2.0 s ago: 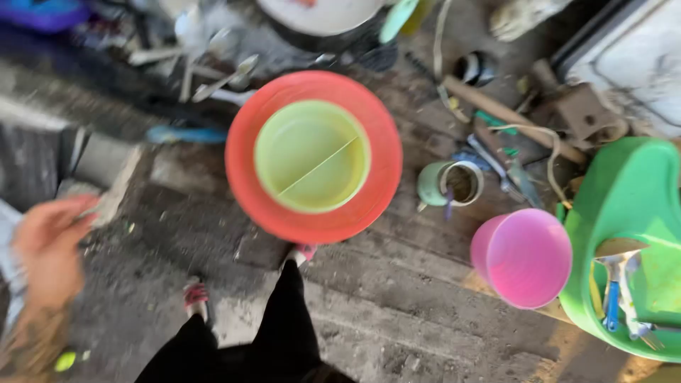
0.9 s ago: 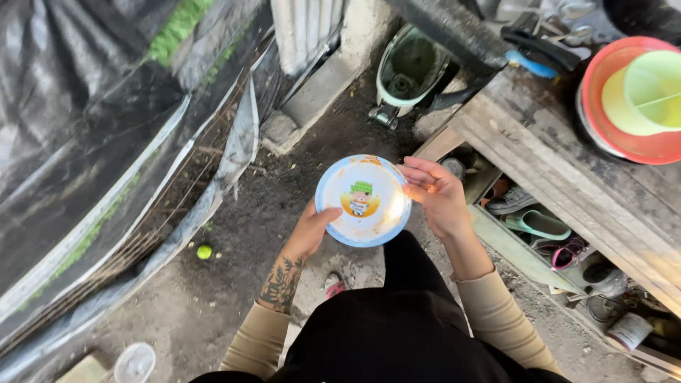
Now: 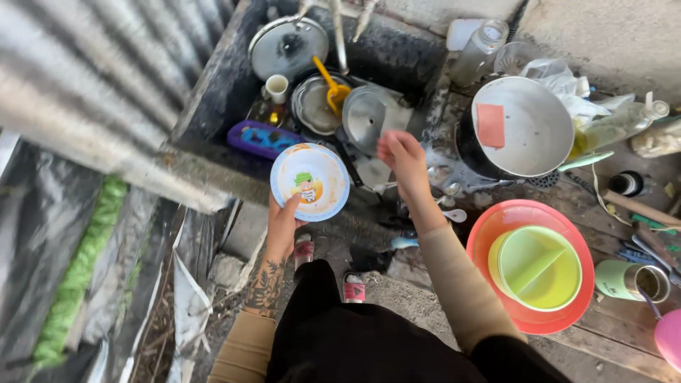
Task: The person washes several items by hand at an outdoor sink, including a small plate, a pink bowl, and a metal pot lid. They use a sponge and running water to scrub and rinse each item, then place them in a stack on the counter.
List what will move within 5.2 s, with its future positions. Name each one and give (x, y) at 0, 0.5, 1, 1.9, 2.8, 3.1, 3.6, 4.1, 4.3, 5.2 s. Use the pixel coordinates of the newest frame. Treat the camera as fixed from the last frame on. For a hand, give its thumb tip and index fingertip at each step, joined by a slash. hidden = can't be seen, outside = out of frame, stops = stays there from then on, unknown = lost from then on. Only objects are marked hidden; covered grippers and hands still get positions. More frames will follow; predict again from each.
small blue-rimmed cartoon bowl: (310, 182) (276, 116) (285, 109) (285, 106) (279, 109) (284, 111) (282, 112) (302, 97) (343, 96) (360, 113)
metal pot with black outside: (516, 128) (516, 128) (516, 128) (516, 128) (516, 128) (547, 159) (550, 152) (456, 158) (415, 153) (384, 137)
pink and green sponge: (491, 126) (491, 126) (491, 126) (491, 126) (491, 126) (491, 126) (522, 134) (424, 149) (393, 150) hidden
left hand: (299, 192)/(284, 181) (267, 128)/(251, 113) (271, 120)/(261, 109) (274, 114)/(263, 104) (267, 120)/(256, 107) (270, 120)/(261, 108) (267, 120)/(257, 109) (266, 81)/(275, 70) (319, 77)/(324, 75) (332, 93)/(317, 90)
right hand: (389, 135)/(385, 133) (390, 51)/(380, 53) (406, 41)/(405, 41) (404, 36)/(402, 47) (509, 94)/(520, 102) (533, 175)/(540, 196) (525, 187)/(555, 186) (459, 191)/(492, 179) (424, 182)/(461, 164) (390, 158)/(420, 140)

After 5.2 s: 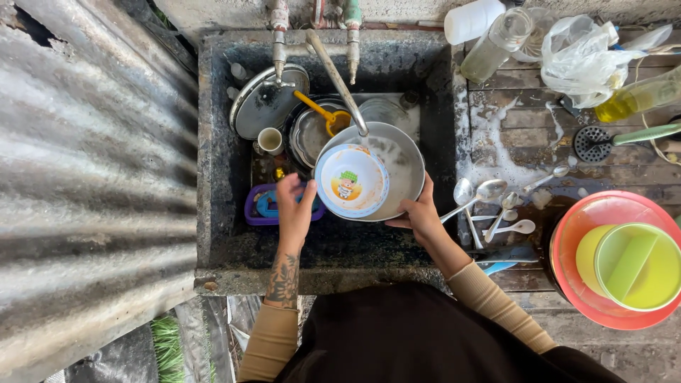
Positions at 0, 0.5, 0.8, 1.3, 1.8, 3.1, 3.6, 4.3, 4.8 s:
small blue-rimmed cartoon bowl: (352, 181) (352, 165) (355, 163) (357, 167) (354, 174) (341, 183) (344, 182) (352, 177) (353, 177)
metal pot with black outside: (381, 171) (375, 157) (377, 157) (375, 160) (368, 167) (354, 175) (356, 173) (364, 167) (364, 167)
left hand: (316, 180)/(298, 175) (347, 172)/(324, 176) (330, 157)/(327, 167) (343, 182)/(331, 174) (338, 196)/(325, 174) (327, 209)/(308, 190) (329, 208)/(308, 197) (337, 199)/(332, 200) (339, 200)/(333, 200)
right hand: (402, 206)/(423, 169) (399, 191)/(418, 155) (402, 189)/(420, 155) (402, 190)/(420, 153) (397, 193)/(415, 160) (385, 198)/(396, 165) (389, 193)/(396, 161) (398, 175)/(402, 154) (399, 174)/(405, 156)

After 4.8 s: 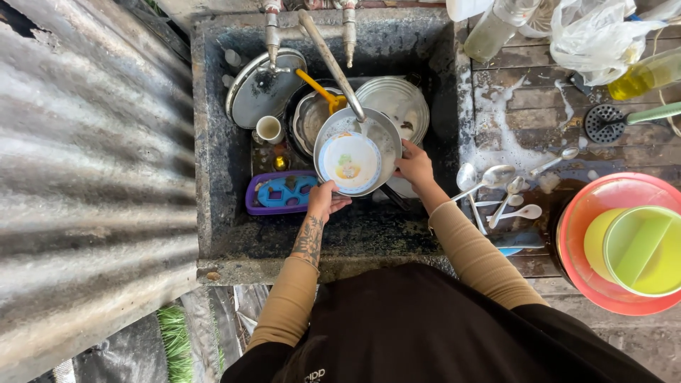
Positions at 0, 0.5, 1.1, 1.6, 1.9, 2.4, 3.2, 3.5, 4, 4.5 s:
small blue-rimmed cartoon bowl: (350, 163) (350, 163) (346, 162) (348, 161) (347, 161) (346, 161) (343, 162) (323, 169) (357, 140) (358, 140)
metal pot with black outside: (361, 152) (359, 151) (355, 150) (356, 150) (355, 149) (355, 149) (345, 148) (359, 142) stops
right hand: (397, 160)/(403, 140) (352, 64)/(346, 69) (351, 62)/(345, 64) (355, 62)/(346, 62) (352, 60)/(347, 62) (349, 70)/(349, 62) (354, 102)/(345, 113) (282, 64)/(257, 74) (272, 76)/(265, 45) (256, 77)/(256, 75)

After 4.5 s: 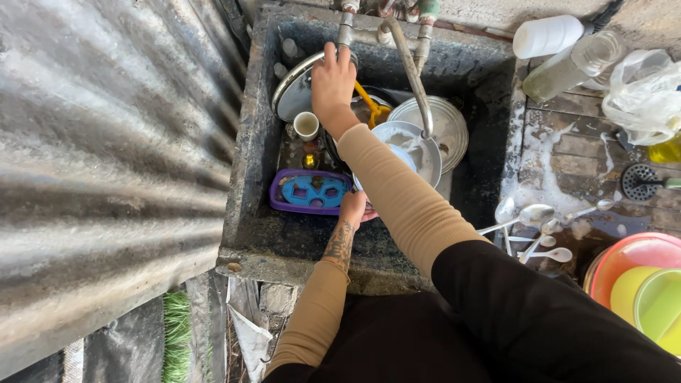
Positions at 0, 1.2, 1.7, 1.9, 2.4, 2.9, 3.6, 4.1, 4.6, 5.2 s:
small blue-rimmed cartoon bowl: (404, 157) (386, 175) (387, 177) (389, 179) (404, 166) (413, 162) (398, 161) (398, 161) (398, 161) hidden
metal pot with black outside: (408, 156) (395, 163) (396, 168) (395, 168) stops
pink and green sponge: hidden hidden hidden hidden hidden hidden (380, 191) (374, 193) (417, 184) (417, 171)
right hand: (323, 76)/(323, 74) (368, 204)/(373, 176) (378, 216)/(385, 204) (378, 215)/(386, 204) (409, 191)/(416, 190) (398, 184)/(410, 179) (393, 196)/(399, 196) (386, 192)/(386, 193) (427, 179)/(424, 166) (415, 152)/(418, 152)

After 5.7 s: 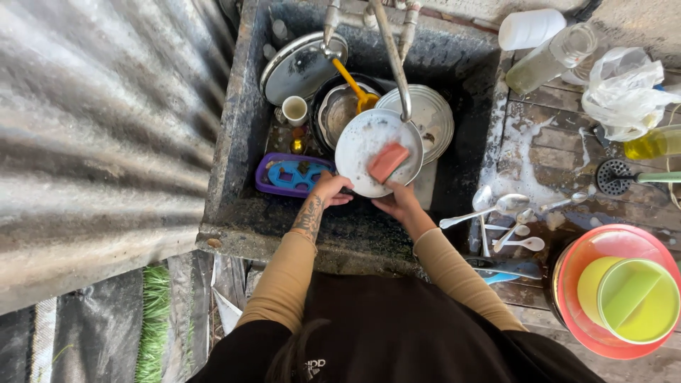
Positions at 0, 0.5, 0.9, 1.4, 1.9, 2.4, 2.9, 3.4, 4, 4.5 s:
metal pot with black outside: (379, 152) (378, 152) (386, 157) (411, 169) (469, 188) (559, 142) (565, 136) stops
pink and green sponge: (387, 162) (387, 162) (387, 162) (387, 162) (387, 162) (387, 162) (387, 162) (494, 172) (508, 122) (528, 129)
clear bottle of yellow dish soap: (653, 143) (653, 143) (653, 143) (653, 143) (653, 143) (653, 143) (653, 143) (663, 140) outside outside
metal tap handle: (327, 50) (327, 50) (316, 36) (333, 20) (319, 23) (322, 18) (315, 32) stops
left hand: (350, 187)/(337, 177) (293, 44)/(317, 62) (331, 38)/(309, 28) (324, 33)/(337, 12) (306, 17)/(336, 26) (331, 8)/(321, 23) (430, 56)/(431, 49) (556, 152)/(601, 135) (581, 89)/(581, 106) (572, 90)/(578, 98)
right hand: (389, 180)/(400, 176) (387, 189)/(404, 171) (397, 195)/(415, 175) (427, 217)/(450, 191) (469, 243)/(486, 224) (535, 191)/(561, 189) (582, 188)/(588, 188) outside outside outside

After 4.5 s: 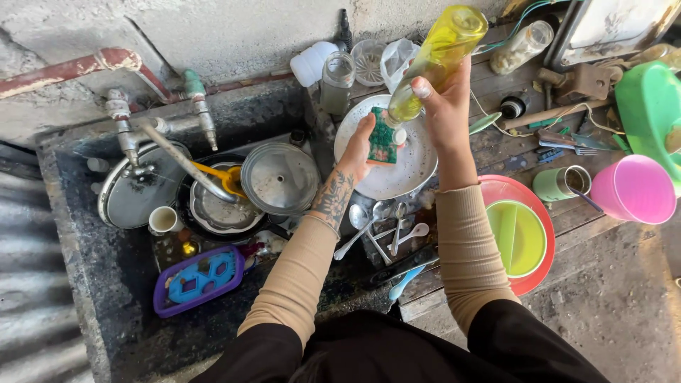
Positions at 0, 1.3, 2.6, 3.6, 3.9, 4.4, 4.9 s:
small blue-rimmed cartoon bowl: hidden hidden (395, 118) (364, 129) (352, 148) (295, 191) (276, 211)
pink and green sponge: (382, 136) (383, 140) (406, 125) (320, 129) (309, 147) (307, 166) (270, 212)
clear bottle of yellow dish soap: (435, 62) (466, 90) stops
left hand: (370, 114)/(383, 114) (381, 150)/(390, 133) (380, 128)/(383, 120) (343, 161)/(333, 125) (333, 176)/(323, 132) (297, 215)/(279, 173) (257, 239)/(241, 202)
right hand: (412, 83)/(441, 41) (467, 92)/(456, 88) (400, 136)/(424, 122) (335, 130)/(336, 123) (321, 137)/(320, 132) (299, 173)/(299, 169) (250, 224)/(251, 218)

